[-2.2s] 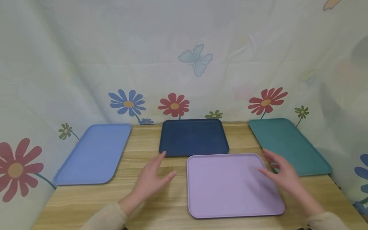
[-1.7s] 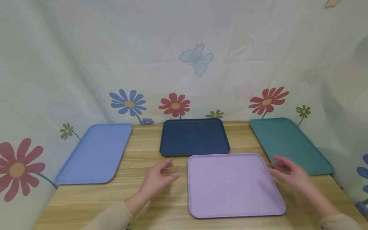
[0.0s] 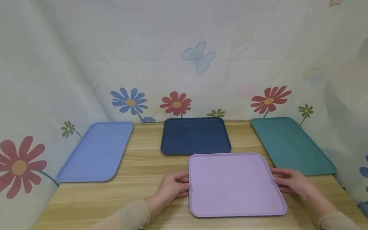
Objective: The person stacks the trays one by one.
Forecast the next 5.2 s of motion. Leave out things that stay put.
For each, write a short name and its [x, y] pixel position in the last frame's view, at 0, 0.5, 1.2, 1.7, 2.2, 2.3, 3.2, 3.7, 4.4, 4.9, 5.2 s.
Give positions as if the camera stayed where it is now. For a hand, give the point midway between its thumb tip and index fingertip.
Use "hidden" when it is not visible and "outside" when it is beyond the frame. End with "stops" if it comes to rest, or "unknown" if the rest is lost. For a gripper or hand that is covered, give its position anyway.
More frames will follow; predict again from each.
lilac tray: [233, 183] [232, 184] [218, 184] [208, 184] [203, 184] [202, 184] stops
left hand: [186, 178] [185, 177] [172, 177] [163, 177] [158, 177] [157, 177] [155, 177] [155, 177] [151, 167] [152, 158] [151, 153]
right hand: [267, 174] [265, 175] [252, 174] [243, 174] [238, 174] [237, 174] [235, 174] [235, 174] [236, 164] [234, 153] [234, 151]

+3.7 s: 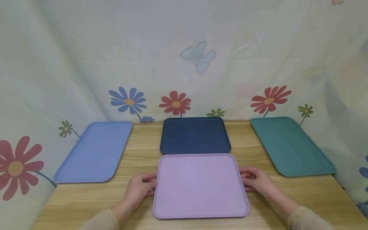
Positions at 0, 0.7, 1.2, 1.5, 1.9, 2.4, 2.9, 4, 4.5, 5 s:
left hand: [154, 178] [151, 167] [152, 158] [150, 154] [152, 148] [153, 141] [154, 137] [158, 136] [159, 137] [160, 138]
right hand: [235, 174] [236, 164] [234, 153] [234, 151] [235, 147] [234, 140] [232, 136] [226, 135] [223, 136] [223, 137]

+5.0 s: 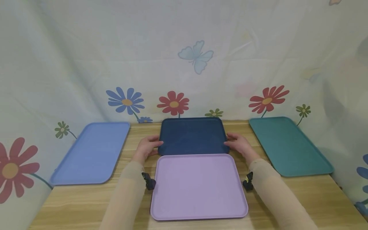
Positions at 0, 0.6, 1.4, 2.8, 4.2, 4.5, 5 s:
navy blue tray: [193, 136] [193, 136] [193, 136] [194, 135] [196, 144] [196, 150] [196, 158]
left hand: [158, 138] [157, 140] [157, 140] [157, 139] [155, 149] [154, 155] [152, 164]
right hand: [221, 137] [221, 138] [221, 138] [223, 136] [229, 145] [229, 150] [231, 159]

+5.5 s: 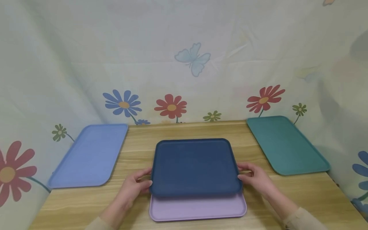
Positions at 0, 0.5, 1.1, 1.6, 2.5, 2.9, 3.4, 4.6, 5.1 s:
navy blue tray: [195, 167] [195, 176] [196, 180] [197, 182] [197, 183] [197, 183] [197, 185] [197, 184] [197, 180]
left hand: [150, 173] [149, 181] [149, 187] [150, 188] [150, 190] [150, 191] [149, 193] [150, 192] [151, 188]
right hand: [232, 169] [234, 178] [235, 182] [236, 184] [236, 185] [237, 186] [236, 186] [235, 184] [235, 180]

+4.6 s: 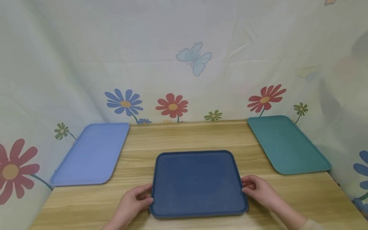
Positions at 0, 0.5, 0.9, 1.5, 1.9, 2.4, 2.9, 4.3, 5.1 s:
navy blue tray: [198, 183] [198, 179] [197, 176] [197, 174] [196, 172] stops
left hand: [151, 191] [152, 186] [152, 184] [152, 181] [151, 180] [152, 176] [151, 172] [116, 161] [116, 166]
right hand: [236, 183] [235, 179] [234, 177] [234, 175] [233, 172] [232, 169] [230, 164] [214, 149] [193, 149]

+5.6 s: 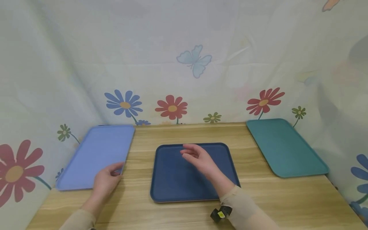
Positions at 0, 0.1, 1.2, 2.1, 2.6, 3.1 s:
light blue tray: [99, 157] [101, 157] [111, 159] stops
left hand: [120, 169] [122, 170] [134, 172] [120, 162] [102, 158] [88, 158]
right hand: [180, 149] [178, 149] [158, 153] [145, 158] [141, 161] [138, 159]

